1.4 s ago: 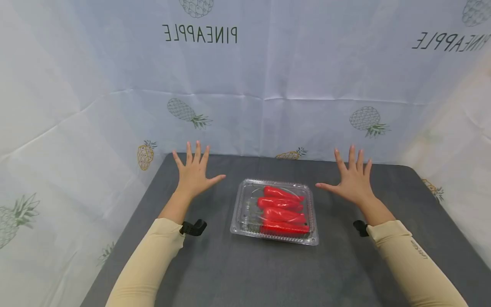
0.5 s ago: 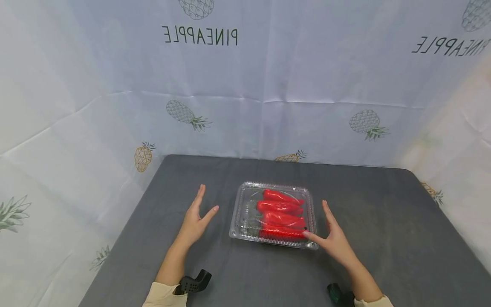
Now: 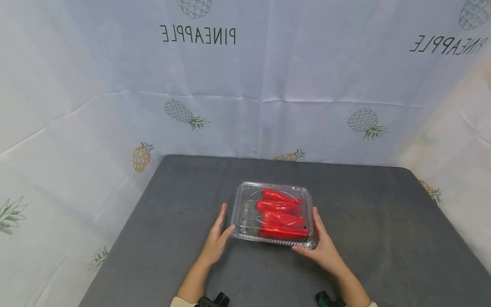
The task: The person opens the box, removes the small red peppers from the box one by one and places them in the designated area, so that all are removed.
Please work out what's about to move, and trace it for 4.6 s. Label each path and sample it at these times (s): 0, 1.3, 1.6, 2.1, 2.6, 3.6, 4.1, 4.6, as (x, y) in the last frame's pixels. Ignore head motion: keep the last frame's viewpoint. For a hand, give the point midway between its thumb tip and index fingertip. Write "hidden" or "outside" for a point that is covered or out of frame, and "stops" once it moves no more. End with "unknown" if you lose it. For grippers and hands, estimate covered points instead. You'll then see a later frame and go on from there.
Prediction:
left hand: (228, 217) (236, 226) (235, 226) (235, 226) (234, 227) (235, 227) (234, 226) (231, 225)
right hand: (306, 228) (310, 233) (312, 235) (311, 236) (311, 237) (309, 237) (310, 237) (315, 233)

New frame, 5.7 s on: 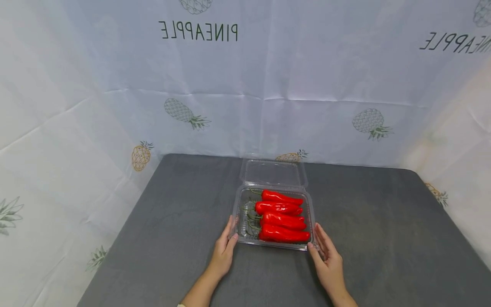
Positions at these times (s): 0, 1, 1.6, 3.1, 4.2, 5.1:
right hand: (314, 236) (291, 192) (281, 197) (280, 202) stops

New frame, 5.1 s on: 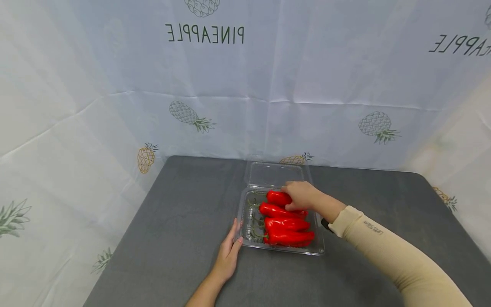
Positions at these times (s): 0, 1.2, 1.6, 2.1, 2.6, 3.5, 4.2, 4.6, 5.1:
small red pepper: (286, 200) (292, 194) (293, 195) (305, 184) (318, 176) (325, 175) (320, 181) stops
right hand: (286, 204) (283, 192) (288, 191) (303, 177) (319, 168) (330, 168) (324, 174) (323, 175) (327, 175)

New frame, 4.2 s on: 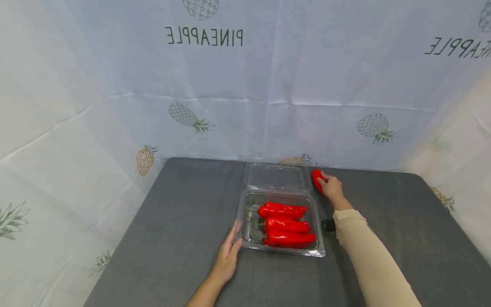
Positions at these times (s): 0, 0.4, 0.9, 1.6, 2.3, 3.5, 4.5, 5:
right hand: (323, 175) (322, 176) (326, 176) (316, 167) (288, 182) (270, 212) (271, 216) (273, 213)

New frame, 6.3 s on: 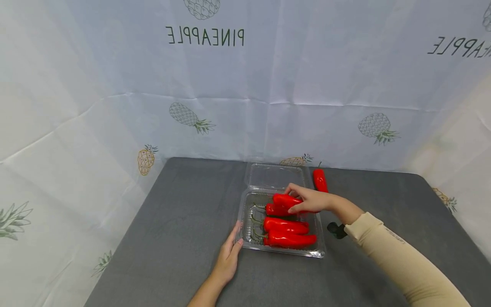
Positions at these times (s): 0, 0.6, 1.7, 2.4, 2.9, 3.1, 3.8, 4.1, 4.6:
small red pepper: (294, 204) (311, 190) (339, 177) (341, 178) (339, 182) stops
right hand: (287, 206) (303, 178) (343, 167) (348, 170) (345, 175) stops

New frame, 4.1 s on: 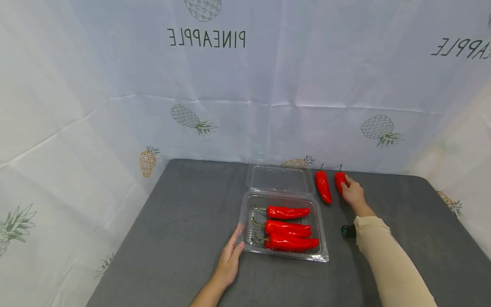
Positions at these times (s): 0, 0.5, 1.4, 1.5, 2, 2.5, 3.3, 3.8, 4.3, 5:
right hand: (349, 179) (348, 180) (336, 181) (333, 182) (323, 190) (312, 197) (288, 219) (282, 229) (281, 230) (281, 226)

